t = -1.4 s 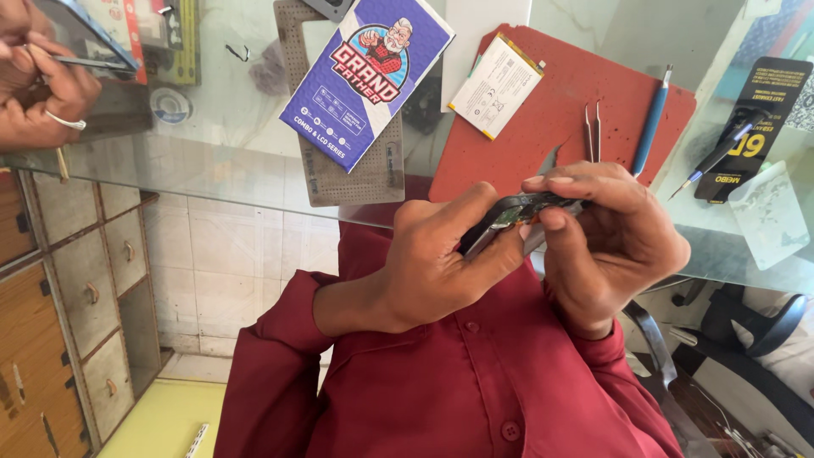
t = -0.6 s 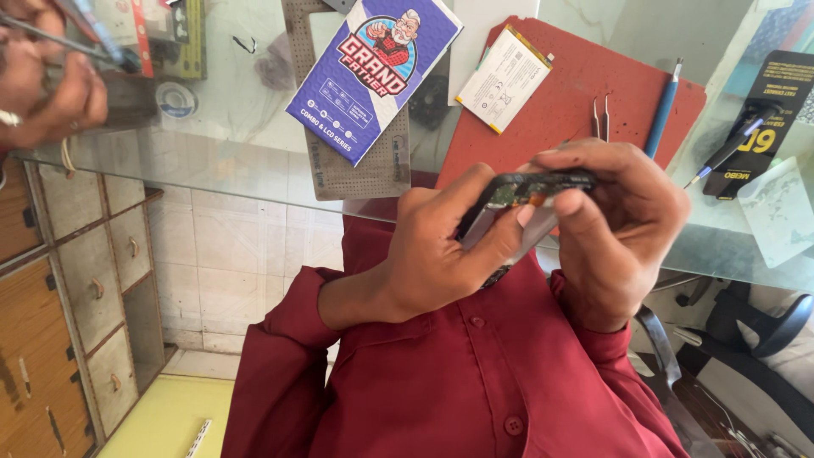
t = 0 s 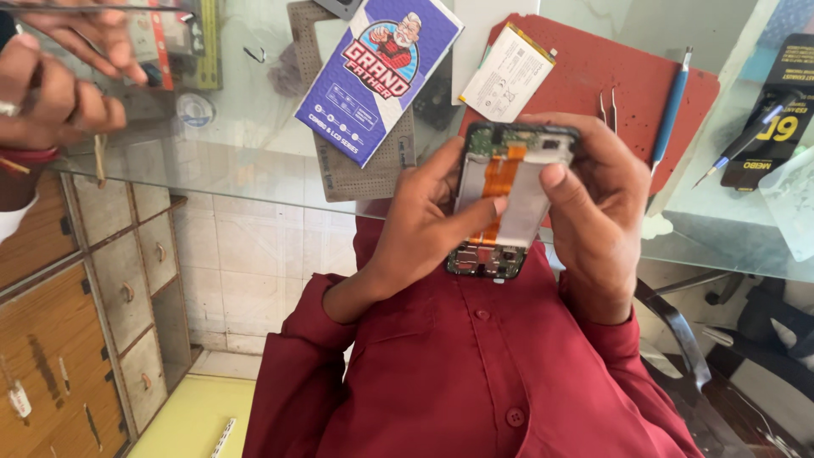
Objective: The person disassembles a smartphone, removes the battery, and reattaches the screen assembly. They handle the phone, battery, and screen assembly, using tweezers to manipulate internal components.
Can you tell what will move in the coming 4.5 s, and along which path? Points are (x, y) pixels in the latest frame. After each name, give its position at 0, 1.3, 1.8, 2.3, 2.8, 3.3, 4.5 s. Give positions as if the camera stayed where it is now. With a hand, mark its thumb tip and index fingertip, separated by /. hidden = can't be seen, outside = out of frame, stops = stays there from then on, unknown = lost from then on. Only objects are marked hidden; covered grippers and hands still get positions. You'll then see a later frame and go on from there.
black smartphone with exposed internals: (509, 200) (450, 219) (430, 126) (427, 113) (475, 73) (484, 80) (493, 95)
white phone battery: (507, 74) (507, 74) (503, 56) (512, 51) (612, 80) (500, 125) (488, 133)
left hand: (503, 203)/(503, 152) (419, 219)/(441, 178) (441, 154)/(427, 91) (450, 147)/(416, 61) (472, 91)/(463, 33) (432, 81)/(469, 44) (479, 113)/(473, 66)
right hand: (549, 169)/(539, 139) (465, 175)/(463, 139) (475, 77)/(552, 18) (486, 64)/(546, 5) (602, 93)/(642, 61) (513, 116)/(543, 96) (512, 112)/(538, 68)

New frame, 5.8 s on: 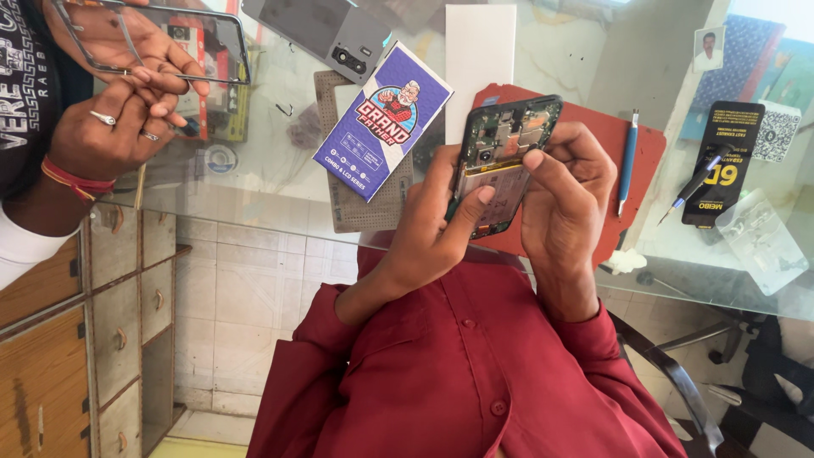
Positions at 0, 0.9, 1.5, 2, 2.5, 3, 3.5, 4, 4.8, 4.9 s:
black smartphone with exposed internals: (501, 167) (496, 189) (459, 228) (454, 202) (454, 197) (455, 195) (458, 193) stops
white phone battery: (493, 196) (508, 220) (476, 256) hidden hidden hidden hidden hidden hidden hidden
left hand: (487, 189)/(480, 155) (481, 188)/(512, 101) (451, 240)/(448, 170) (459, 208)/(429, 142) (464, 200)/(432, 138) (472, 197)/(439, 142) (480, 195)/(444, 141) (482, 194)/(448, 141) stops
right hand: (533, 152)/(534, 142) (509, 203)/(482, 195) (475, 226)/(460, 221) (499, 225)/(492, 214) (493, 218)/(492, 213) (496, 216)/(496, 212) (500, 214)/(502, 209) (505, 212)/(506, 206) stops

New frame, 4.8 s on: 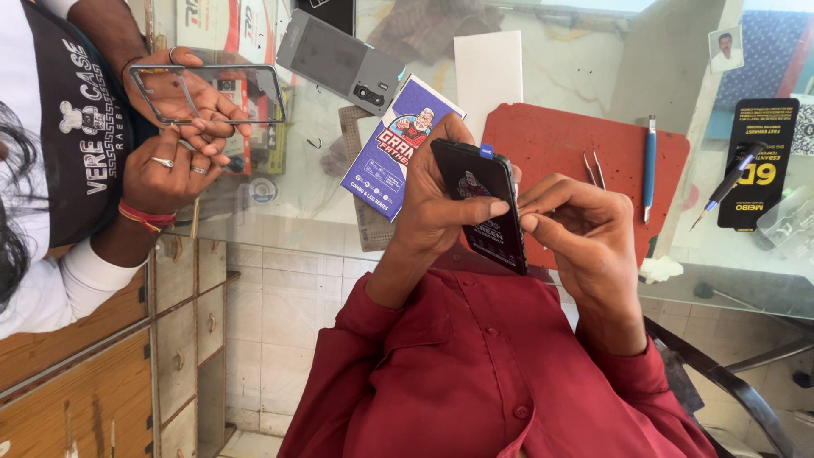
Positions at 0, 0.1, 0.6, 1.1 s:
black smartphone with exposed internals: (481, 206) (480, 206) (484, 199) (486, 174)
left hand: (501, 207)/(467, 159) (500, 207)/(468, 158) (502, 189)/(470, 149) (501, 152)/(472, 139)
right hand: (526, 221)/(526, 215) (526, 221)/(526, 215) (531, 207)/(528, 202) (499, 203)/(501, 174)

